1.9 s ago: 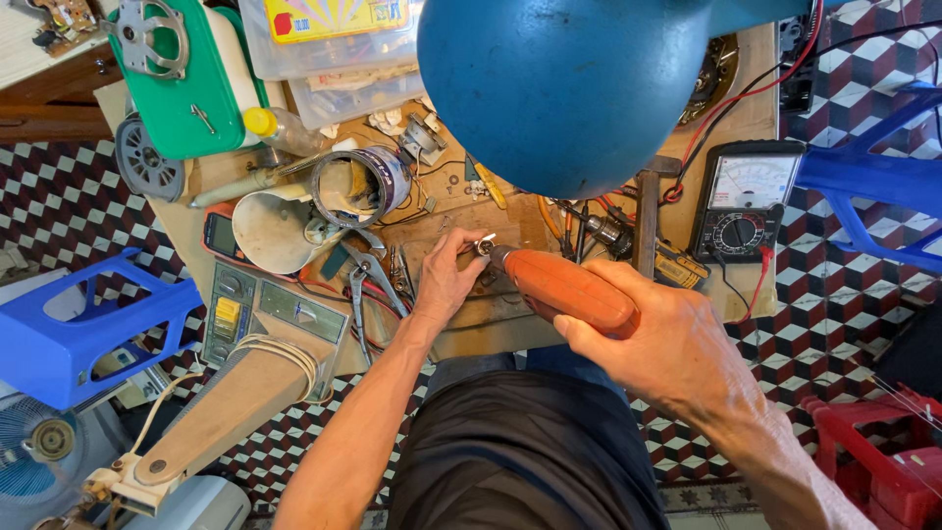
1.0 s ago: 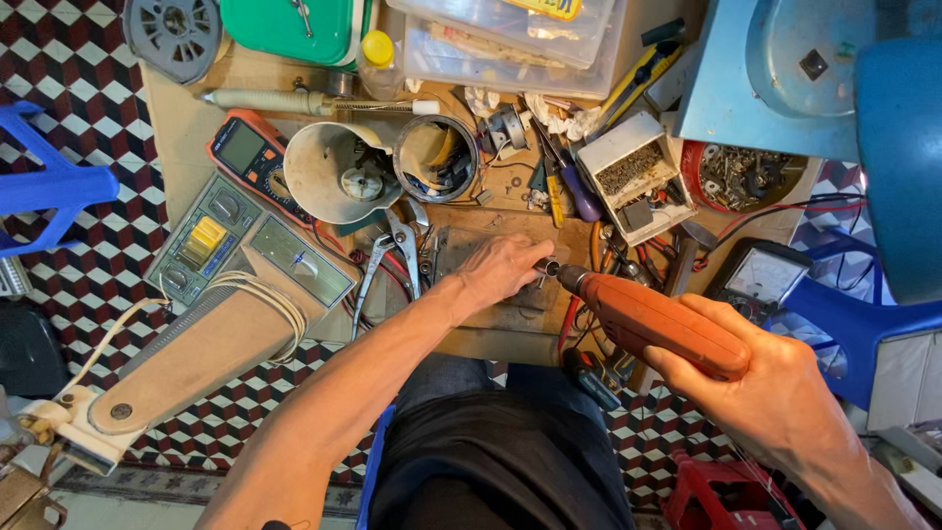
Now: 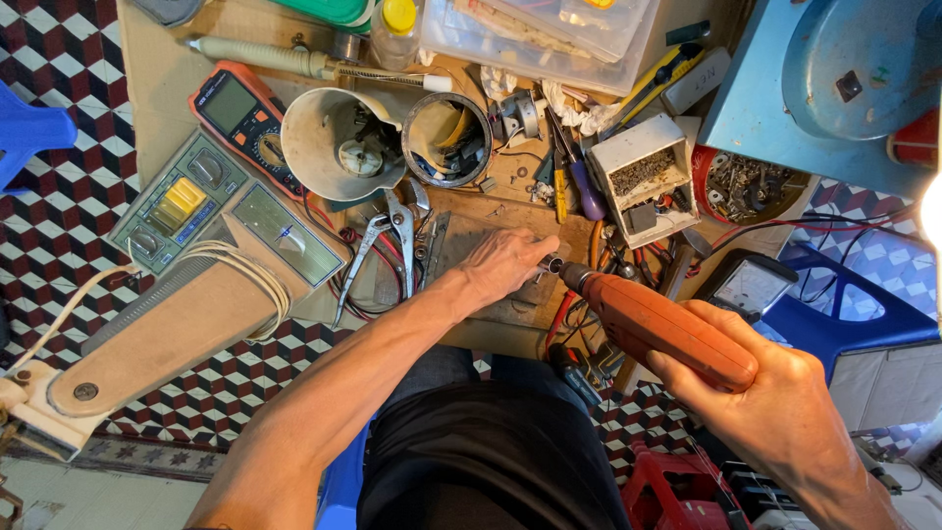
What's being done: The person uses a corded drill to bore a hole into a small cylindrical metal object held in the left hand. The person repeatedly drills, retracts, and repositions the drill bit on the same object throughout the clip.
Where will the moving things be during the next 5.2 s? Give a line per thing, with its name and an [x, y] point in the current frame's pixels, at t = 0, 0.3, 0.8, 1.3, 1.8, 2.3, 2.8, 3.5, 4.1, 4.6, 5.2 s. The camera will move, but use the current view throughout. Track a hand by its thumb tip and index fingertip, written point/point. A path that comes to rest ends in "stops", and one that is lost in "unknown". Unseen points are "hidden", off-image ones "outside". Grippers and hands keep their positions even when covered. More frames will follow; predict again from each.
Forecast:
orange corded drill: [662, 327] [664, 325] [666, 322] [663, 325] [665, 328] [660, 328] [658, 328] [643, 323] [708, 371] [677, 377] [691, 376]
small cylindrical metal part with prongs: [552, 264] [553, 264] [556, 265] [558, 266] [561, 266] [561, 267] [560, 267] [544, 267] [554, 244] [581, 218] [565, 239]
thin twist drill bit: hidden hidden hidden hidden hidden hidden hidden hidden [597, 256] [619, 250] [607, 258]
left hand: [538, 269]/[544, 252] [540, 269]/[545, 253] [539, 266]/[548, 251] [531, 263]/[549, 250] [527, 262]/[549, 249] [531, 260]/[550, 251] [530, 262]/[550, 250] [526, 263]/[541, 251] [553, 256]/[547, 235] [587, 230]/[582, 204] [589, 233]/[580, 211]
right hand: [656, 361]/[688, 311] [659, 357]/[689, 309] [660, 354]/[690, 305] [661, 360]/[689, 308] [658, 364]/[690, 308] [655, 366]/[691, 306] [650, 369]/[688, 304] [646, 365]/[669, 300] [710, 414]/[746, 356] [686, 401]/[698, 368] [701, 397]/[705, 363]

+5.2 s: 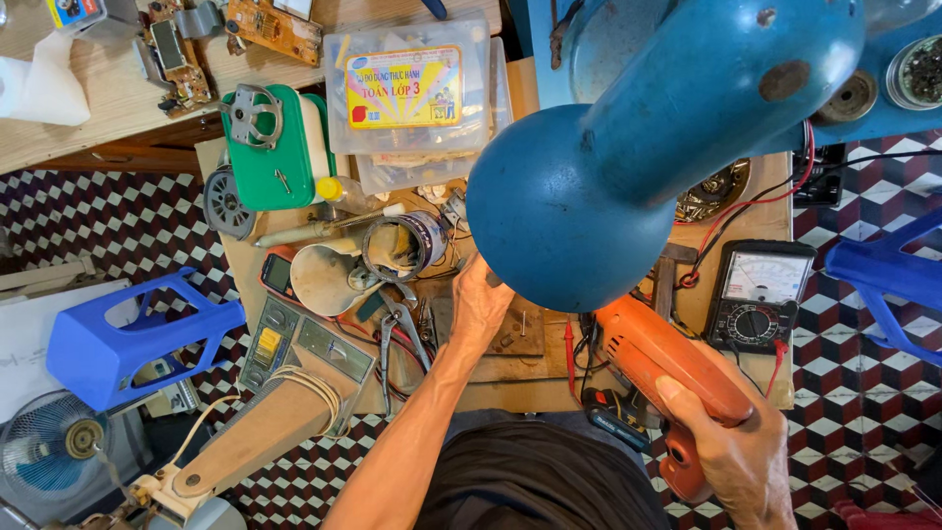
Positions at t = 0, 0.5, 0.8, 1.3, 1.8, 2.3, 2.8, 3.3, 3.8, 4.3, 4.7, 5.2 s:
orange corded drill: [665, 368] [660, 374] [662, 389] [649, 388] [691, 376] [694, 371] [707, 377] [660, 384] [626, 392] [564, 377] [565, 372] [549, 361]
small cylindrical metal part with prongs: [493, 278] [502, 265] [499, 291] [500, 321] [501, 318] [498, 323] [494, 328] [506, 313] [487, 308] stops
thin twist drill bit: [542, 282] [537, 290] [533, 296] [506, 310] [559, 283] [569, 265] [583, 250] [534, 288] [520, 316] hidden hidden hidden
left hand: [523, 266]/[512, 251] [518, 270]/[507, 251] [512, 301]/[504, 277] [499, 326]/[493, 304] [496, 336]/[485, 319] [508, 273]/[532, 255] [446, 262]/[471, 281] [513, 326]/[500, 304] [501, 312]/[492, 292] stops
right hand: [670, 385]/[687, 351] [668, 391]/[686, 354] [675, 414]/[687, 368] [675, 388]/[655, 365] [741, 360]/[688, 346] [752, 367]/[696, 337] [766, 372]/[709, 335] [694, 394]/[668, 366] [632, 421]/[652, 374] [551, 403]/[590, 360] [554, 396]/[588, 357] [536, 388]/[577, 343]

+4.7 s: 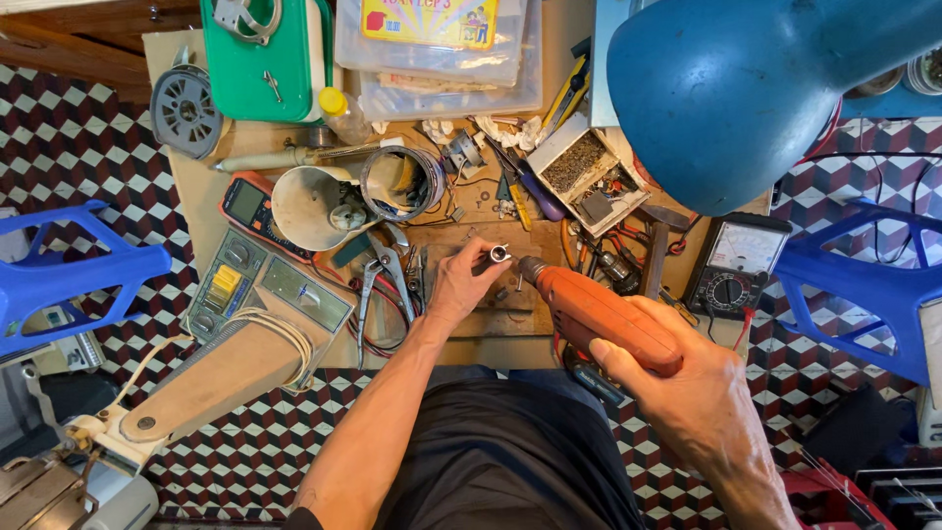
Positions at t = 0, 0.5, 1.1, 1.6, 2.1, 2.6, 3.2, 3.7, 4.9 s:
orange corded drill: [602, 318] [584, 308] [572, 297] [596, 285] [580, 275] stops
small cylindrical metal part with prongs: [496, 255] [499, 259] [503, 258] [513, 261] [515, 267] [522, 266] [527, 266] [535, 267] [538, 264]
left hand: [505, 264]/[494, 250] [504, 267]/[496, 249] [504, 270]/[499, 248] [516, 272]/[512, 252] [520, 276]/[516, 260] [525, 272]/[520, 257] stops
right hand: [595, 341]/[623, 305] [575, 332]/[610, 291] [568, 324]/[589, 275] [585, 302]/[607, 267] [571, 294]/[599, 259] [581, 305]/[608, 261] [587, 298]/[610, 256] [578, 292]/[604, 249] [580, 306]/[603, 247]

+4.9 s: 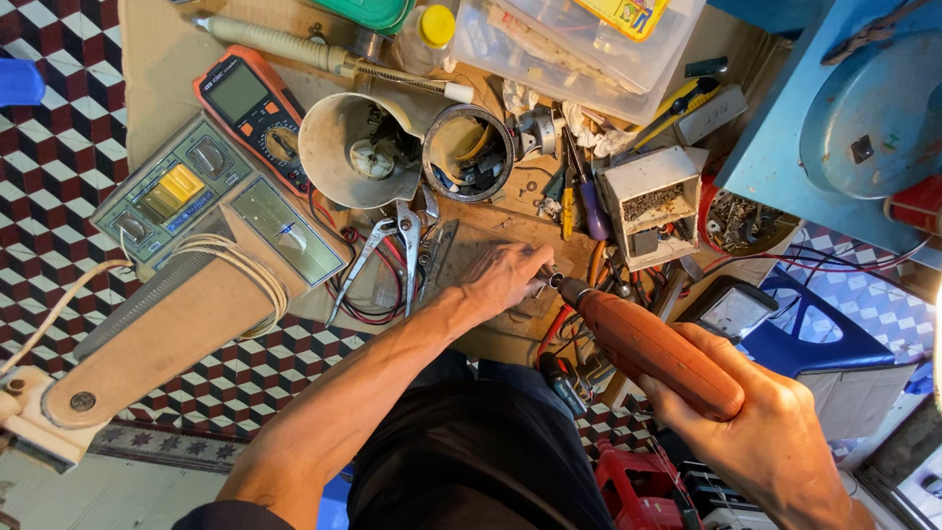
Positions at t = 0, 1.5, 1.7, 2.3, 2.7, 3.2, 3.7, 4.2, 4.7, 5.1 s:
orange corded drill: [655, 350] [659, 353] [662, 354] [661, 352] [664, 356] [660, 350] [658, 345] [728, 442] [681, 424] [678, 419]
small cylindrical metal part with prongs: [551, 277] [552, 281] [554, 282] [554, 279] [554, 282] [552, 280] [549, 277] [538, 264] [525, 251] [527, 250]
thin twist drill bit: hidden hidden hidden hidden hidden hidden hidden [633, 319] [630, 296] [624, 290]
left hand: [536, 282]/[541, 265] [538, 283]/[545, 264] [539, 285]/[546, 266] [538, 282]/[547, 265] [538, 284]/[546, 263] [536, 281]/[544, 264] [536, 282]/[543, 262] [526, 273]/[540, 254] [539, 268]/[538, 244] [541, 269]/[540, 245]
right hand: [648, 387]/[680, 329] [653, 384]/[683, 333] [655, 387]/[686, 338] [654, 388]/[683, 339] [656, 386]/[687, 335] [653, 382]/[685, 333] [653, 372]/[684, 320] [729, 468]/[740, 420] [693, 452]/[689, 412] [692, 441]/[683, 405]

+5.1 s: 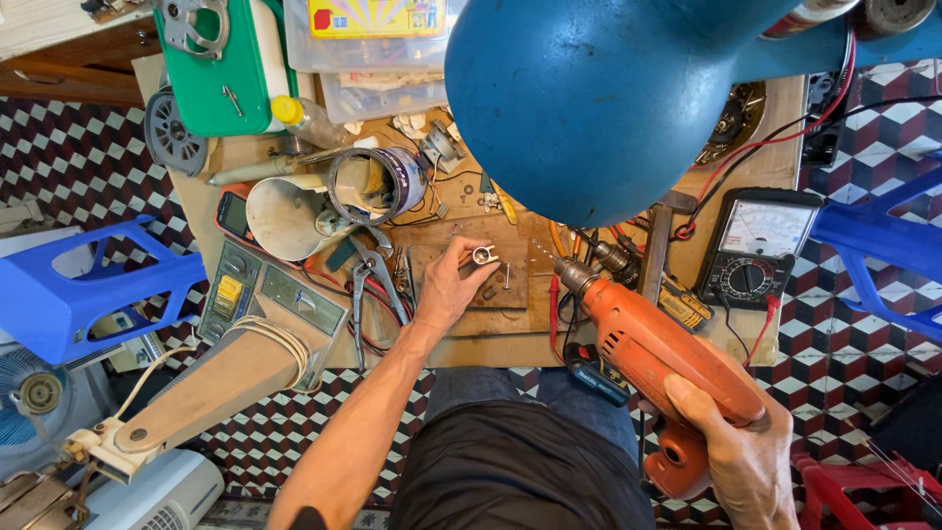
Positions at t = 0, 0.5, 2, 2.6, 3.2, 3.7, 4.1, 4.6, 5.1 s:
orange corded drill: [665, 362] [662, 362] [630, 427] [588, 409] [580, 422] [575, 393] [568, 370] [591, 356] [668, 339]
small cylindrical metal part with prongs: [481, 255] [482, 255] [456, 317] stops
thin twist drill bit: [543, 250] [539, 251] hidden [415, 334] [436, 335] [447, 295] [462, 269] [420, 229] hidden
left hand: [495, 266]/[484, 245] [494, 267]/[482, 247] [528, 278]/[561, 293] [465, 331]/[521, 330] [495, 368]/[530, 355] [511, 299]/[535, 322] [460, 278]/[495, 261] [434, 237]/[441, 233] [456, 305]/[465, 308]
right hand: [677, 381]/[680, 346] [676, 385]/[682, 348] [723, 472]/[651, 381] [636, 420]/[584, 371] [626, 415]/[573, 391] [611, 381]/[569, 367] [608, 356]/[567, 351] [636, 350]/[597, 333] [727, 350]/[679, 317]

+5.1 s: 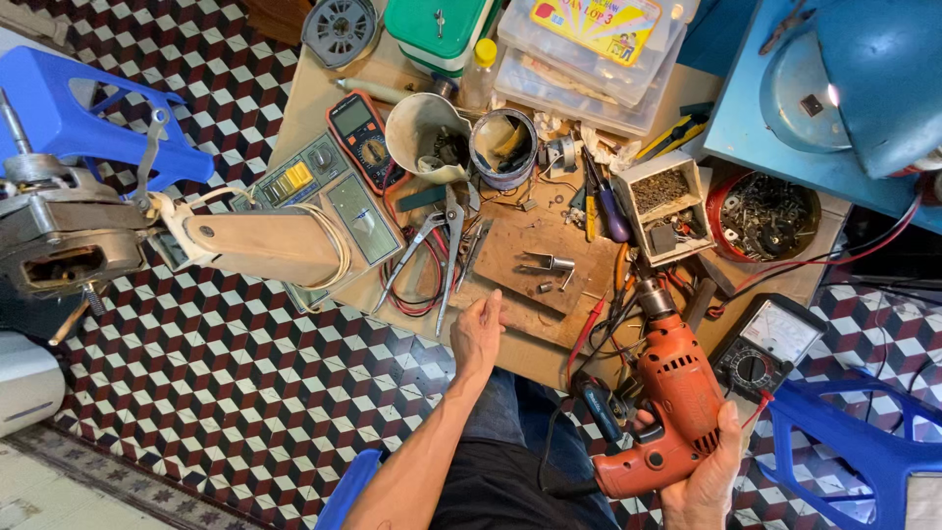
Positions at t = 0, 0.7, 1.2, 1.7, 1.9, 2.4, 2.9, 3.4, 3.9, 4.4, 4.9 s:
orange corded drill: [680, 390] [638, 384] [630, 375] [624, 370] [629, 373] [633, 387] [627, 410] [625, 407] [633, 418] [632, 417] [701, 433]
short metal drill bit: hidden hidden hidden [546, 237] [559, 235] [581, 255] [585, 274] [589, 277] [592, 280] [594, 273] [642, 290]
thin silver screw: [567, 278] [567, 278] [567, 278] [567, 278] [567, 278] [567, 278] [567, 278] [567, 278] [567, 278] [567, 278] [589, 306]
left hand: [492, 297]/[492, 306] [464, 237]/[465, 241] [458, 228]/[460, 222] [545, 231]/[544, 233] [557, 233]/[554, 229] [587, 255]/[586, 255] [578, 260]/[591, 277] [577, 263]/[600, 294] [659, 315]/[651, 338] [657, 310]/[644, 330] [579, 306]/[568, 302]
right hand: [735, 407]/[690, 379] [691, 383]/[646, 369] [681, 376]/[638, 362] [679, 372]/[632, 353] [687, 376]/[642, 353] [691, 392]/[641, 364] [690, 434]/[615, 388] [677, 424]/[630, 387] [692, 439]/[636, 394] [692, 446]/[644, 401] [739, 464]/[711, 428]

